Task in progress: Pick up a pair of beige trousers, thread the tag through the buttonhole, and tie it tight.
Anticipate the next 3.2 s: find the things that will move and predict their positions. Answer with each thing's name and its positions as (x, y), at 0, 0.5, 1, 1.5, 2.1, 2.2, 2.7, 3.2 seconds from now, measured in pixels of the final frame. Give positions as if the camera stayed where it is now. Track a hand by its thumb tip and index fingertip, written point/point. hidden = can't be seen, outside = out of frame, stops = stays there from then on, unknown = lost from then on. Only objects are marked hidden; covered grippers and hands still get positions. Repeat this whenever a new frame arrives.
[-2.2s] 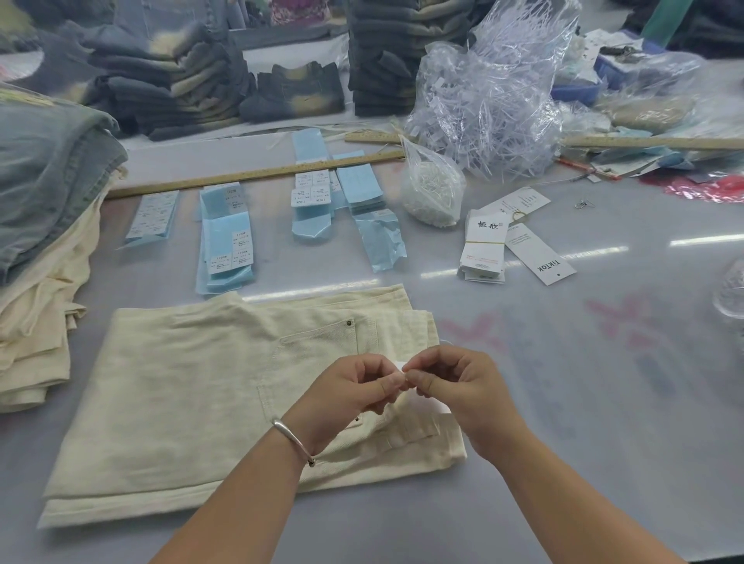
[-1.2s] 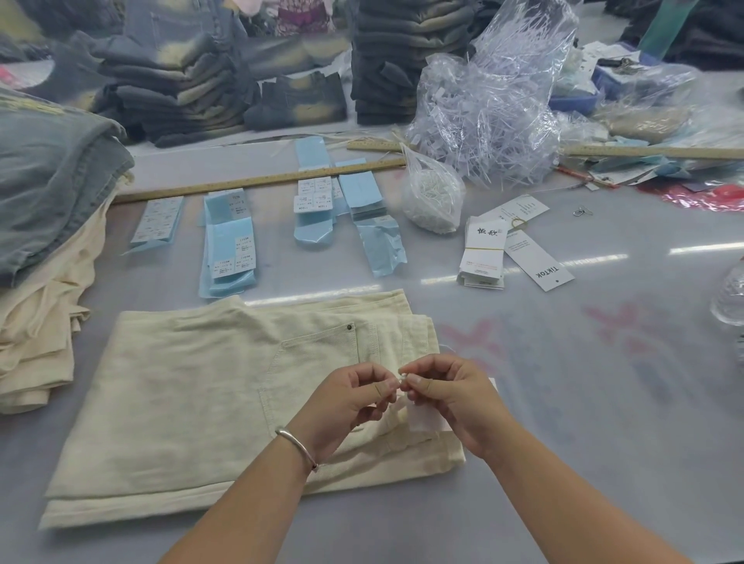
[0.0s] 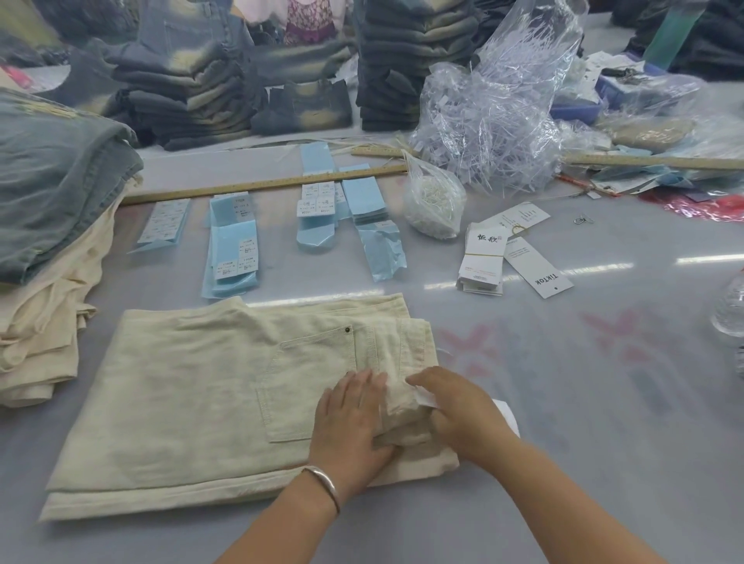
beige trousers: (250, 402) (254, 401) (257, 401) (453, 354) (637, 362) (636, 365) (625, 361) (603, 312)
white hang tag: (498, 419) outside outside outside outside outside outside hidden
left hand: (398, 434)/(381, 365) (200, 394)/(174, 379) (158, 412)/(141, 416) (403, 337)/(401, 323) (635, 331)/(636, 292) (636, 379)/(636, 332) (621, 314)/(616, 303) (489, 328)/(492, 334)
right hand: (431, 404)/(405, 371) (391, 356)/(432, 312) (356, 353)/(373, 313) (549, 353)/(583, 289) (743, 443)/outside (705, 436)/(702, 374) (664, 413)/(660, 384) (519, 347)/(540, 355)

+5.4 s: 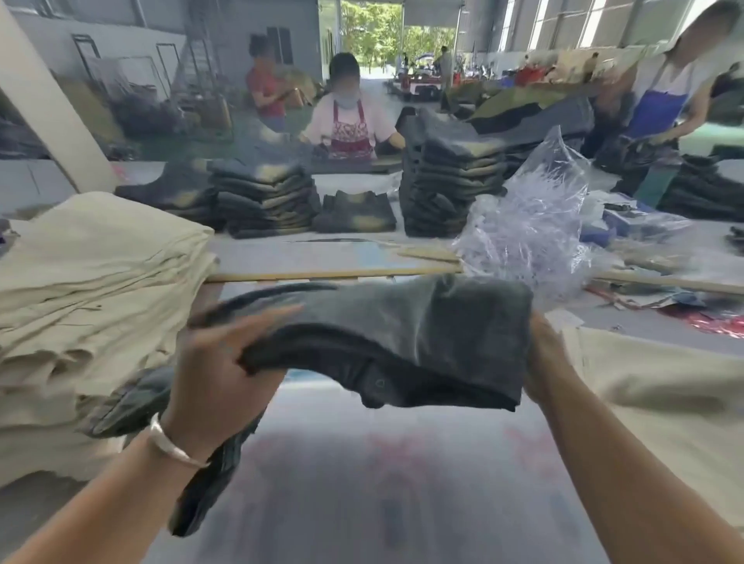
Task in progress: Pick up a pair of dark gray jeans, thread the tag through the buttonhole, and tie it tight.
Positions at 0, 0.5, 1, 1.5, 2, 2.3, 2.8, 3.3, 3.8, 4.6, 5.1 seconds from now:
dark gray jeans: (372, 343) (399, 470) (415, 484) (404, 483) (347, 467) (186, 313) (316, 479) (321, 474) (329, 458) (317, 488) (306, 494)
left hand: (285, 347)/(310, 313) outside/(313, 500) (210, 521)/(242, 480) (200, 519)/(195, 502) (218, 421)/(246, 406) (152, 332)/(154, 273) (374, 504)/(373, 460) (405, 547)/(412, 510) (435, 524)/(433, 465) (437, 459)/(435, 478) (385, 512)/(384, 503)
right hand: (510, 296)/(499, 304) (532, 454)/(532, 420) (311, 543)/(332, 454) outside/(282, 473) (263, 442)/(262, 433) (186, 333)/(201, 305) (444, 529)/outside (472, 484)/(471, 449) (495, 390)/(498, 393) (437, 495)/(439, 475) (485, 490)/(470, 459)

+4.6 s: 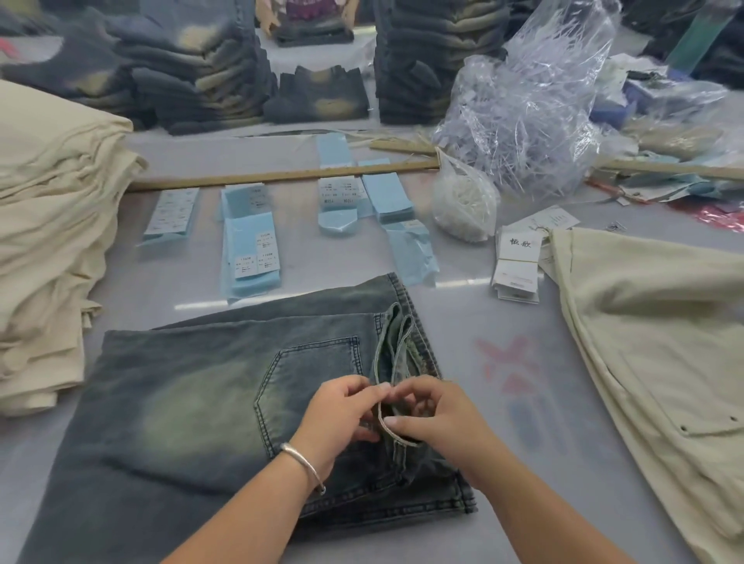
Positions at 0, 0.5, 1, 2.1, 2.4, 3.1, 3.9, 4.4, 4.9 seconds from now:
dark gray jeans: (244, 424) (233, 432) (229, 437) (227, 439) (222, 445) (208, 446) (259, 405) (347, 290) (347, 290)
left hand: (388, 384)/(386, 403) (329, 439)/(325, 433) (328, 352)/(335, 383) (353, 370)/(372, 378) (361, 388)/(372, 386) (352, 409)/(359, 402) (266, 344)/(274, 359) (319, 272)/(321, 271) (332, 189)/(302, 165)
right hand: (383, 423)/(386, 404) (440, 413)/(425, 382) (388, 340)/(382, 344) (375, 355)/(378, 338) (375, 334)/(370, 326) (353, 327)/(348, 318) (402, 349)/(399, 326) (372, 354)/(358, 343) (341, 402)/(365, 406)

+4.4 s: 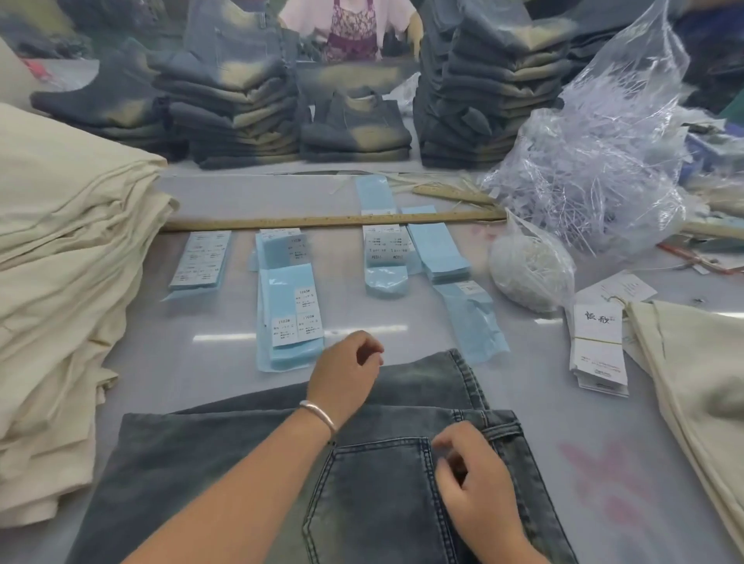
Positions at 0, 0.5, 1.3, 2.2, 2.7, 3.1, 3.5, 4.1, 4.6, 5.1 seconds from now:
blue sheet of white stickers: (385, 252) (385, 252) (392, 300) (379, 268) stops
crinkled blue sticker backing strip: (472, 320) (472, 320) (472, 320) (473, 338) (470, 329) stops
small white size sticker: (471, 290) (471, 290) (471, 290) (465, 303) (459, 283) (453, 264) (489, 366) (483, 464) (572, 419) (569, 419)
left hand: (379, 353)/(382, 354) (384, 245)/(350, 216) (391, 311)/(388, 309) (471, 306)/(459, 305) (449, 273)/(443, 287) (437, 253)/(443, 259) (490, 377)/(484, 364) (476, 469)/(479, 477) (563, 418)/(564, 421) (564, 417)/(563, 420)
right hand: (445, 464)/(434, 456) (399, 514)/(427, 519) (429, 435)/(425, 432) (461, 324)/(458, 315) (470, 326)/(465, 307) (480, 313)/(500, 307) (486, 354)/(487, 359) (572, 409)/(567, 410) (586, 359)/(597, 358) (584, 351)/(585, 353)

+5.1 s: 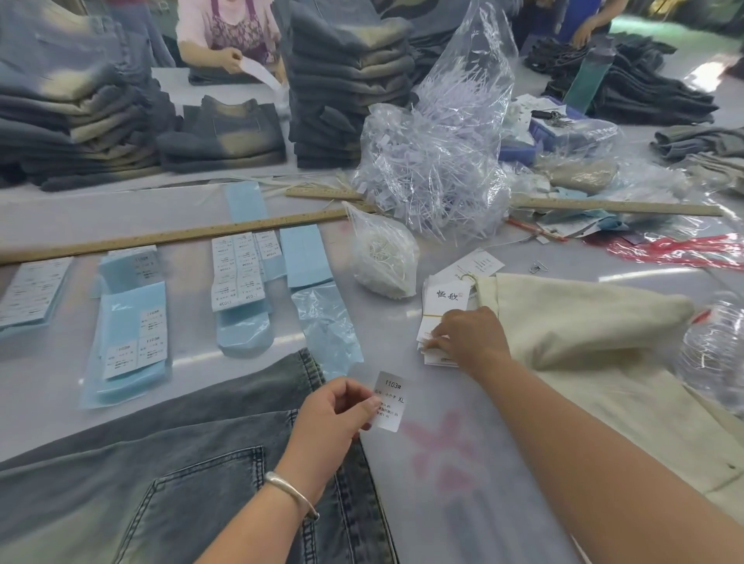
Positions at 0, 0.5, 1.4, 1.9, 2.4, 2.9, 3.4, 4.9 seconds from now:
small white size sticker: (388, 401) (358, 396) (275, 496) hidden hidden (172, 502) (186, 520) (239, 446)
white hang tag with black calligraphy: (443, 312) (441, 316) (249, 442) (231, 499) (259, 422) (227, 444) (239, 457) (255, 435)
left hand: (377, 400)/(374, 404) (347, 397)/(346, 399) (278, 472)/(264, 465) outside outside (139, 550)/(143, 508) (180, 529)/(183, 519) (234, 403)/(223, 455)
right hand: (426, 330)/(433, 332) (455, 297)/(459, 307) (317, 402)/(303, 396) (236, 405)/(242, 408) (274, 395)/(279, 415) (285, 406)/(245, 383) (278, 377)/(233, 395) (247, 430)/(240, 418)

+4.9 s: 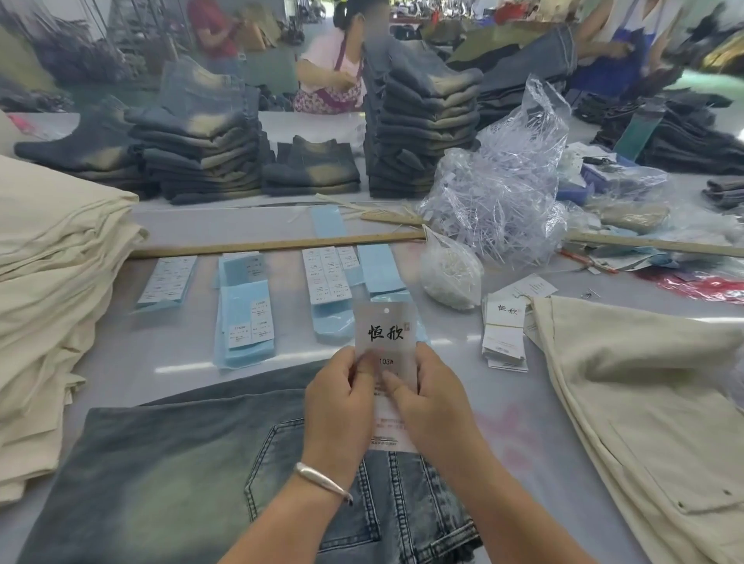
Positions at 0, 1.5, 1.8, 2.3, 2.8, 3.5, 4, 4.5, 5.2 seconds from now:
small white size sticker: (389, 372) (381, 331) (382, 334) (364, 387) (357, 412) (399, 522) (402, 541) (402, 548) (451, 551)
white hang tag with black calligraphy: (388, 374) (382, 328) (382, 336) (360, 388) (357, 409) (402, 524) (399, 538) (401, 546) (454, 551)
thin white tag string: hidden (462, 259) (408, 331) (405, 480) (447, 442) (418, 419) (416, 422) (420, 432) (446, 440)
left hand: (377, 349)/(374, 380) (376, 324)/(386, 321) (377, 330)/(399, 325) (360, 387)/(376, 377) (377, 429)/(367, 400) (394, 432)/(402, 436) (408, 441)/(419, 428) (411, 447)/(425, 455) (446, 443)/(446, 434)
right hand: (383, 370)/(380, 360) (459, 245)/(457, 249) (408, 329)/(403, 336) (418, 457)/(399, 443) (454, 426)/(452, 420) (406, 421)/(402, 457) (420, 434)/(418, 472) (424, 440)/(430, 483) (442, 444)/(448, 484)

